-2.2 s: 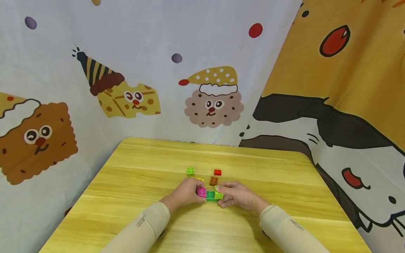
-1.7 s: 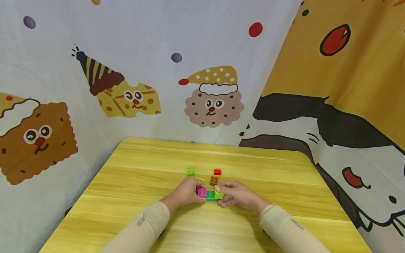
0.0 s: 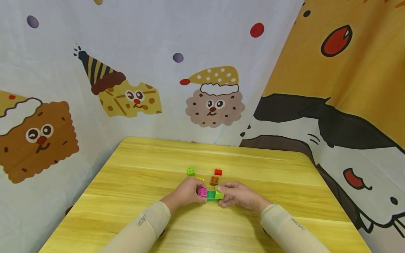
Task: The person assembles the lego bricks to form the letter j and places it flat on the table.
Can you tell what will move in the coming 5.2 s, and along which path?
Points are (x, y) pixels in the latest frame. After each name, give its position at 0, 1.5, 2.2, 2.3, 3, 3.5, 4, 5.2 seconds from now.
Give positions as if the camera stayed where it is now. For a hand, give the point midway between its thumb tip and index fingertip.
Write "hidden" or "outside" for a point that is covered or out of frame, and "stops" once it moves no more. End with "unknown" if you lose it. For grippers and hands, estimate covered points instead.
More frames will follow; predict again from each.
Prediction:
brown lego brick: (215, 181) (215, 181) (215, 181) (215, 181) (214, 181) (214, 180) (226, 182) (222, 184)
right hand: (218, 190) (220, 188) (224, 182) (224, 182) (216, 177) (213, 182) (225, 184) (221, 188)

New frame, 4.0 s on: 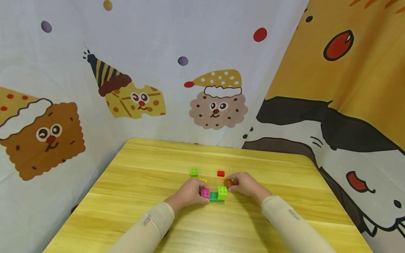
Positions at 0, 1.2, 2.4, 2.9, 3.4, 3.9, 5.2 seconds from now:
brown lego brick: (228, 183) (225, 185) (222, 188) stops

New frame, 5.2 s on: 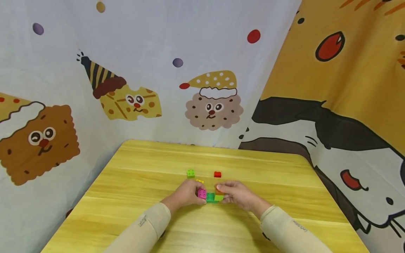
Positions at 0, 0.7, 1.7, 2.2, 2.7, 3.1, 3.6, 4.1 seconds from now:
yellow lego brick: (200, 181) (200, 181) (200, 181) (200, 181) (200, 180) (206, 181) (224, 183) (235, 185)
right hand: (218, 188) (218, 188) (231, 173) (210, 174) (203, 178) (209, 177) (228, 180) (239, 184)

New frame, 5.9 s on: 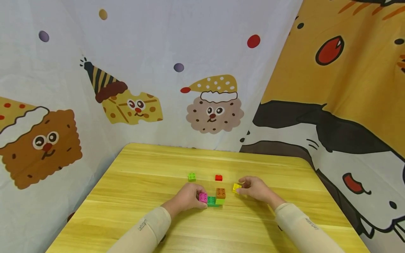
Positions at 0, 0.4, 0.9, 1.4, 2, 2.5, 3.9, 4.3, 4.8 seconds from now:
yellow lego brick: (237, 188) (237, 188) (237, 188) (236, 187) (228, 177) (222, 188) stops
right hand: (239, 187) (237, 190) (236, 191) (235, 190) (227, 179) (220, 192) (220, 184) stops

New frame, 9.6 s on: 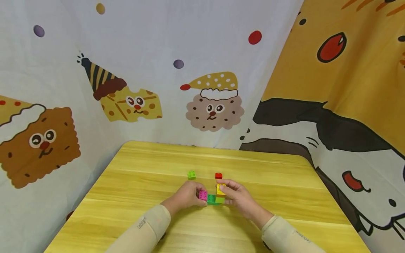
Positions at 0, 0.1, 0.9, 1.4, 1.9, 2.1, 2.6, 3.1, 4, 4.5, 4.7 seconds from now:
lime green lego brick: (192, 175) (192, 175) (192, 175) (192, 175) (192, 175) (192, 175) (192, 174) (194, 175) (214, 179) (235, 189) (235, 190)
right hand: (219, 184) (220, 183) (228, 175) (215, 171) (201, 172) (197, 174) (199, 179) (199, 179) (218, 180) (238, 193) (236, 194)

